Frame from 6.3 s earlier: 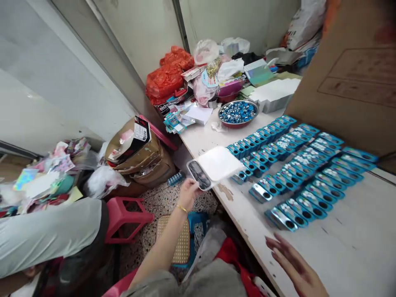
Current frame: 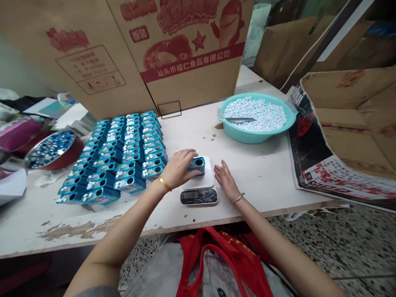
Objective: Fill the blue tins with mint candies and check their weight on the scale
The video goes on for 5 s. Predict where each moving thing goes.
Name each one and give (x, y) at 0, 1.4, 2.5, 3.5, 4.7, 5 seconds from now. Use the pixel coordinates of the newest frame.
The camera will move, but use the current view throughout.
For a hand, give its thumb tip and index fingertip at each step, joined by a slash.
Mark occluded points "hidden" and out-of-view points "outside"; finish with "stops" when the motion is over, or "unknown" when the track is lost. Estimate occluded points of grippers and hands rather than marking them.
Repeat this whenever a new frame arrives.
handful of white mint candies: hidden hidden (212, 142) (216, 153) (198, 152) (224, 159)
left hand: (198, 171)/(196, 161) (180, 189)/(172, 178) (177, 192)/(177, 187) (174, 195)/(175, 192) (174, 195)/(175, 192) (174, 187)/(175, 179)

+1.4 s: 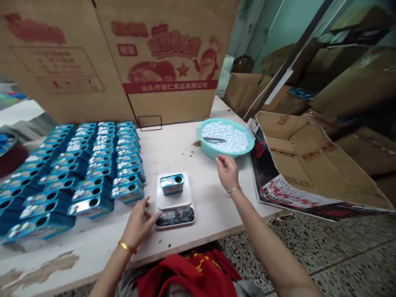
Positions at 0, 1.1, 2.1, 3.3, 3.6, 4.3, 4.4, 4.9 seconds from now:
blue mint tin: (172, 184) (172, 184) (172, 184) (172, 184) (172, 184) (173, 135) (173, 131) (173, 124)
handful of white mint candies: hidden (195, 162) (198, 173) (181, 171) (205, 178) hidden hidden hidden
left hand: (160, 212)/(151, 198) (156, 214)/(156, 209) (152, 219)/(153, 215) (151, 218)/(153, 215) (154, 209)/(155, 200) (173, 139)/(173, 134) (172, 132)/(172, 128) (171, 129)/(173, 120)
right hand: (217, 161)/(216, 159) (194, 157)/(194, 159) (192, 166)/(190, 169) (179, 170)/(172, 164) (201, 171)/(200, 171) (206, 182)/(204, 185) stops

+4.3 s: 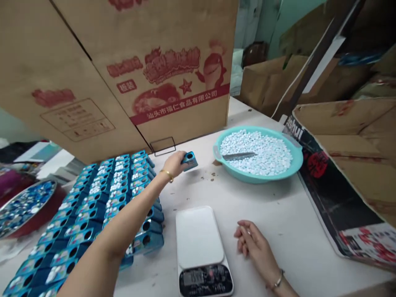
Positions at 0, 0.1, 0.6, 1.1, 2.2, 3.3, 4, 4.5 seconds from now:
blue mint tin: (188, 161) (187, 154) (187, 146) (190, 148) stops
blue mint tin: (147, 243) (147, 243) (147, 243) (151, 247) (200, 235) (212, 237) (197, 232) (196, 231)
handful of white mint candies: hidden hidden hidden hidden hidden (224, 256) (223, 252) (223, 248)
left hand: (189, 165)/(188, 159) (186, 156)/(186, 150) (185, 152)/(186, 140) (153, 255)/(149, 256) (164, 241)/(163, 236) (205, 241)/(210, 228) (202, 246)/(209, 243) (197, 242)/(203, 234)
right hand: (241, 227)/(239, 226) (241, 226)/(237, 226) (241, 230)/(240, 228) (262, 167)/(259, 168) unknown

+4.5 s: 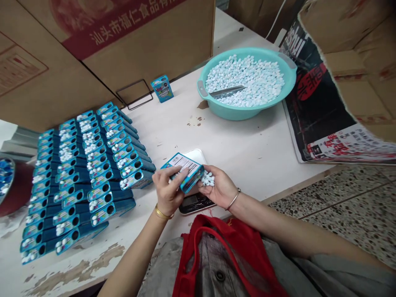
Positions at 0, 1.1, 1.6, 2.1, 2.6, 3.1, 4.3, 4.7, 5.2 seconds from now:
blue mint tin: (183, 172) (190, 168) (190, 168) (190, 168) (190, 168) (190, 168) (190, 168) (190, 168) (184, 167)
handful of white mint candies: (208, 178) (238, 197) (231, 197) (221, 190) (246, 205) (247, 216) (244, 209) (249, 208) (239, 193)
left hand: (184, 180)/(189, 171) (243, 212)/(243, 209) (234, 208)/(235, 207) (196, 173)/(199, 171) (238, 205)/(237, 196) (243, 216)/(244, 214) (251, 232)/(248, 224) (242, 237)/(243, 233) (189, 177)/(184, 160)
right hand: (202, 168)/(202, 170) (233, 191)/(229, 186) (226, 191)/(221, 187) (220, 180)/(215, 176) (236, 191)/(228, 185) (236, 200)/(231, 198) (234, 200)/(229, 199) (240, 193)/(234, 191) (226, 178)/(218, 181)

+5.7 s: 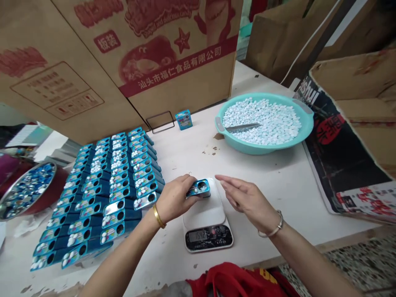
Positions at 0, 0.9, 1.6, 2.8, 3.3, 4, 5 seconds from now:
blue mint tin: (197, 190) (183, 125) (187, 126) stops
blue mint tin: (147, 202) (147, 202) (157, 203) (203, 197) stops
handful of white mint candies: hidden hidden (241, 226) (256, 233) (229, 197) (218, 192) (258, 229)
left hand: (201, 194)/(196, 188) (183, 126)/(182, 119) (159, 208)/(157, 210) (169, 210)/(170, 204) (181, 207)/(183, 202) (174, 211)/(175, 207) (203, 227)/(196, 197)

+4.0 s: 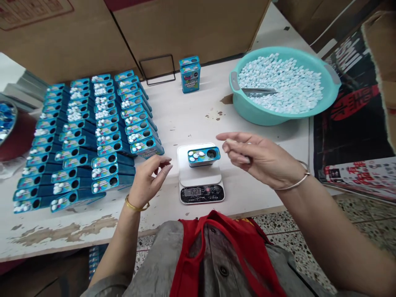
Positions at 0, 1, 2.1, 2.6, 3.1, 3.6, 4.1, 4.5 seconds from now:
blue mint tin: (204, 156) (204, 156) (204, 156) (204, 156) (204, 156) (192, 89) (192, 83) (192, 83)
handful of white mint candies: (227, 148) (251, 187) (248, 169) (246, 169) (249, 167) (250, 165) (243, 170) (238, 180)
left hand: (171, 167)/(173, 164) (202, 183)/(198, 154) (180, 161)/(180, 148) (179, 161)/(180, 150) (188, 163)/(188, 148) (193, 93)/(193, 84) (177, 96)/(178, 92) (156, 153)/(153, 154)
right hand: (228, 143)/(220, 140) (245, 175)/(240, 174) (238, 153)/(229, 156) (235, 152)/(226, 153) (216, 144)/(208, 143) (246, 147)/(234, 153) (238, 157)/(228, 161) (232, 169)/(226, 171)

